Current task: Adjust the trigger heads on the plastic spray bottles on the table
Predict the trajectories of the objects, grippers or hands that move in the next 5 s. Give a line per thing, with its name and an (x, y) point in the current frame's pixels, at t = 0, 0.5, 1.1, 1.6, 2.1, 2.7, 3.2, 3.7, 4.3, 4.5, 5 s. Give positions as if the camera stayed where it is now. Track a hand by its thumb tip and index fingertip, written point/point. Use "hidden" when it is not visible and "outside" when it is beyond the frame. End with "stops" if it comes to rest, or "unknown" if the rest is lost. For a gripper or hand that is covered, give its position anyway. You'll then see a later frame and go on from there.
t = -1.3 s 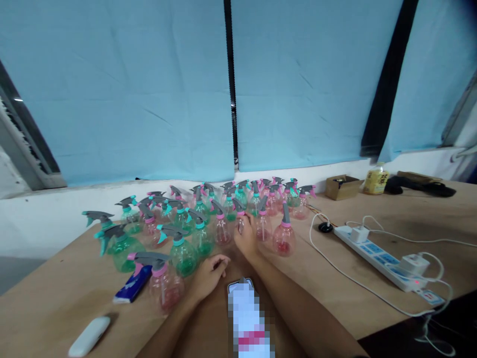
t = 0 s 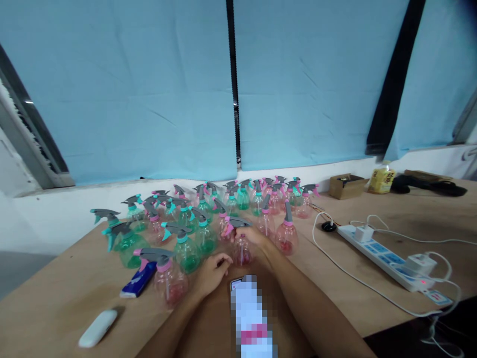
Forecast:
pink spray bottle: (243, 246) (243, 247) (243, 246) (243, 247) (242, 248) (245, 232) (246, 226) (247, 224) stops

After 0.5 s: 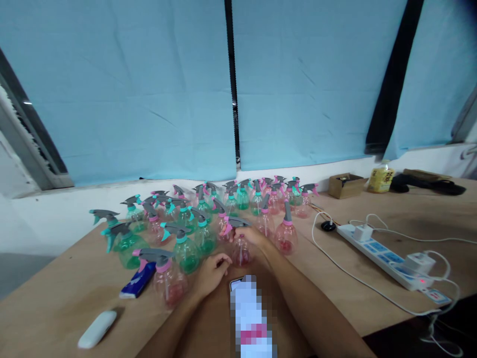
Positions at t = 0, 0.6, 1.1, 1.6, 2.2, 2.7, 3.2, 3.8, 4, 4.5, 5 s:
pink spray bottle: (242, 247) (242, 246) (242, 247) (241, 248) (244, 232) (245, 226) (246, 224) (246, 222) stops
right hand: (236, 235)/(232, 238) (236, 236)/(231, 239) (235, 236)/(231, 238) (235, 236)/(233, 240) (238, 225)/(239, 211) (242, 223)/(248, 210) (243, 223)/(250, 207) (245, 228)/(248, 210) (246, 230)/(243, 215) stops

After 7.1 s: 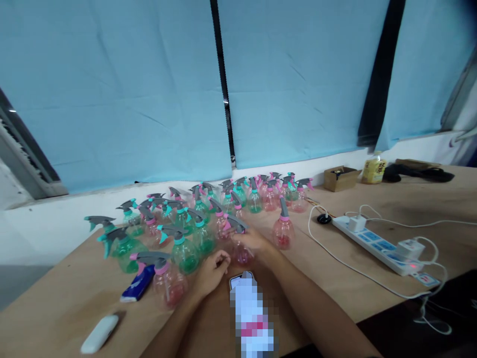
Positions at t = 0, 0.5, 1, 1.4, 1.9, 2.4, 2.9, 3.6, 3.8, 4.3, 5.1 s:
pink spray bottle: (242, 247) (242, 248) (243, 249) (243, 248) (243, 249) (243, 248) (245, 239) (257, 218) stops
right hand: (233, 238)/(227, 230) (234, 240)/(230, 238) (235, 239)/(230, 239) (235, 239)/(230, 238) (235, 239)/(231, 238) (234, 239)/(230, 238) (238, 226)/(235, 218) (257, 218)/(260, 206) (258, 218)/(262, 205) (258, 224)/(262, 206) (263, 214)/(273, 195)

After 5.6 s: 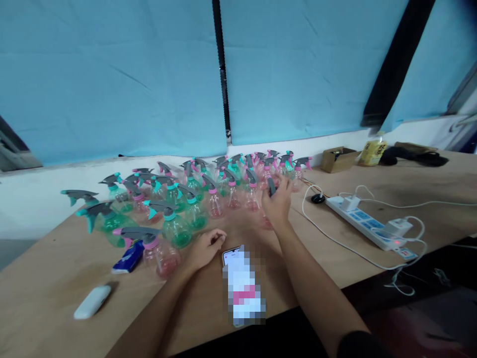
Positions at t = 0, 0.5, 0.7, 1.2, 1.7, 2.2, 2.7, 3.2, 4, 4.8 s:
pink spray bottle: (271, 205) (246, 214) (242, 218) (238, 226) (238, 227) (237, 227) (236, 227) (237, 226) (243, 215) (276, 199)
right hand: (269, 188)/(277, 174) (240, 199)/(239, 188) (236, 206)/(234, 203) (230, 212)/(226, 211) (230, 215)/(226, 215) (230, 212)/(228, 212) (230, 212)/(228, 212) (230, 212)/(227, 211) (239, 200)/(237, 198) (271, 194)/(279, 180)

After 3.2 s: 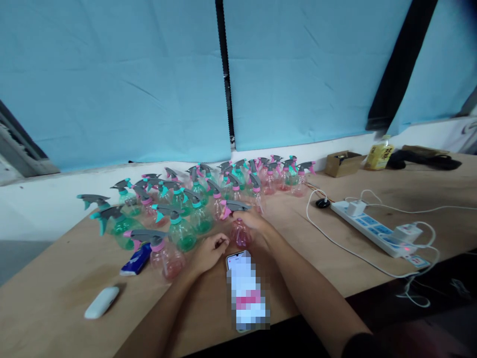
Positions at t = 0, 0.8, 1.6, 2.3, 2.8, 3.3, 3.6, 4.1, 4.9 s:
pink spray bottle: (241, 230) (247, 219) (280, 204) (278, 206) stops
pink spray bottle: (166, 258) (166, 258) (166, 258) (166, 258) (165, 260) (183, 228) (226, 213) (229, 220) (236, 226)
right hand: (234, 216)/(231, 215) (243, 204)/(242, 202) (275, 198)/(283, 185) (247, 209)/(242, 204) (167, 244)/(166, 225) (185, 201)/(185, 198) (217, 186)/(221, 184) (215, 207)/(215, 201) (225, 215)/(222, 216)

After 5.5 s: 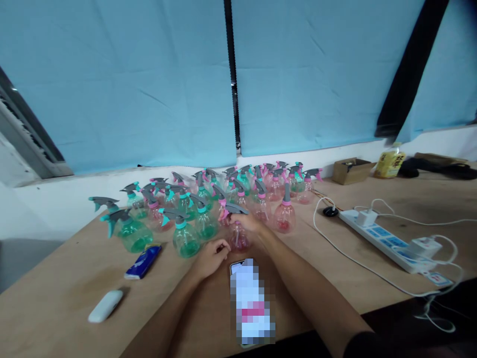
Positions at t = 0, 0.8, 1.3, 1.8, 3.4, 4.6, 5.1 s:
pink spray bottle: (240, 233) (239, 234) (238, 233) (231, 230) (168, 272) stops
green spray bottle: (185, 237) (185, 237) (185, 237) (185, 237) (185, 237) (198, 238) (235, 223)
right hand: (232, 220)/(227, 219) (231, 221)/(226, 220) (228, 219)/(222, 217) (228, 217)/(226, 221) (189, 235)/(181, 230) (196, 218)/(191, 218) (231, 201)/(236, 207)

